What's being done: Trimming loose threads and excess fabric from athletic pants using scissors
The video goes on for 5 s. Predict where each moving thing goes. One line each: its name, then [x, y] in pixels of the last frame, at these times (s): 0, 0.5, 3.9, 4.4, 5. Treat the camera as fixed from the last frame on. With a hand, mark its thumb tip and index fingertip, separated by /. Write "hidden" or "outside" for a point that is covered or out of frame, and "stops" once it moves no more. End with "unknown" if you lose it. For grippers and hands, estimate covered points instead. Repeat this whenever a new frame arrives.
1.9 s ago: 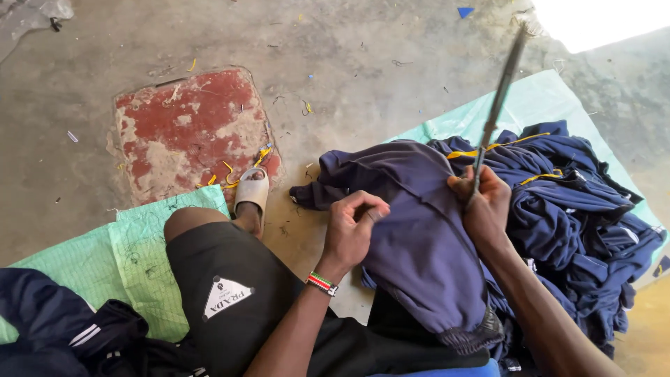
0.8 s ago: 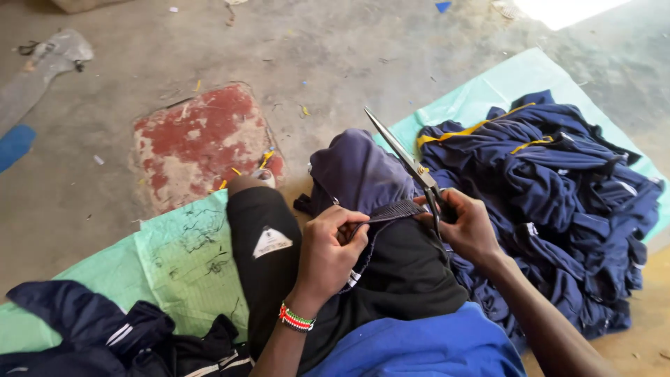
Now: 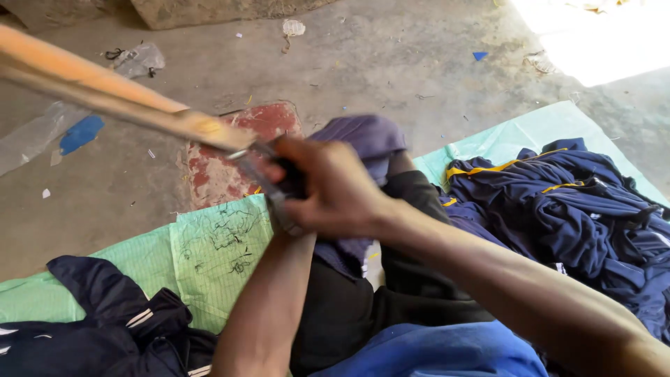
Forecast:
large metal scissors: [215, 134] [140, 257] [469, 147] [384, 139] [523, 125]
navy athletic pants with white stripes: [356, 152] [327, 199] [349, 222] [318, 246] [343, 240]
left hand: [422, 177]/[420, 163] [369, 208]/[368, 199] unknown
right hand: [277, 208]/[278, 175] [217, 308]/[213, 288] [472, 197]/[480, 193] [414, 178]/[412, 173] [518, 173]/[521, 171]

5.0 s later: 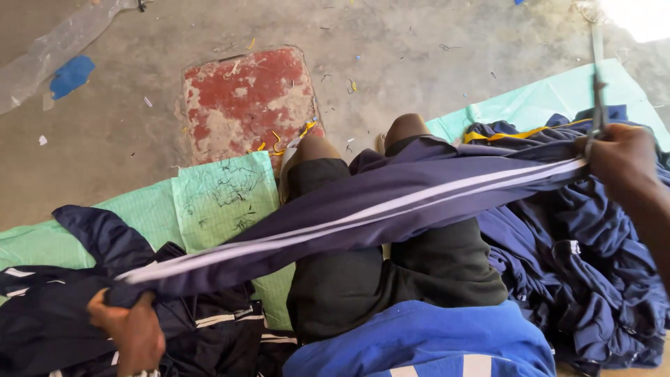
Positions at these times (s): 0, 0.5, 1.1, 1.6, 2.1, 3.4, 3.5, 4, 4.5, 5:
large metal scissors: [599, 86] [499, 118] [458, 129] [462, 129] [457, 132] [466, 126] [466, 125] [474, 136] [487, 186] [538, 134]
navy athletic pants with white stripes: [366, 213] [393, 197] [390, 190] [394, 192] [389, 194] [383, 178] [385, 176] [389, 189] [394, 195] [380, 204]
left hand: [146, 291]/[113, 293] [363, 206]/[368, 189] [393, 208]/[404, 197] [401, 189]/[403, 196] [403, 216]/[408, 205] [414, 195]/[420, 195] [415, 191]/[419, 195] [371, 153]/[376, 148] [378, 153]/[383, 152] [330, 96]/[338, 113]
right hand: [578, 145]/[581, 143] [505, 168]/[532, 170] [459, 180]/[481, 175] [460, 180]/[480, 177] [460, 187]/[481, 185] [461, 183]/[479, 179] [461, 182]/[480, 179] [479, 191]/[504, 192] [551, 228]/[575, 210] [550, 201]/[598, 198]

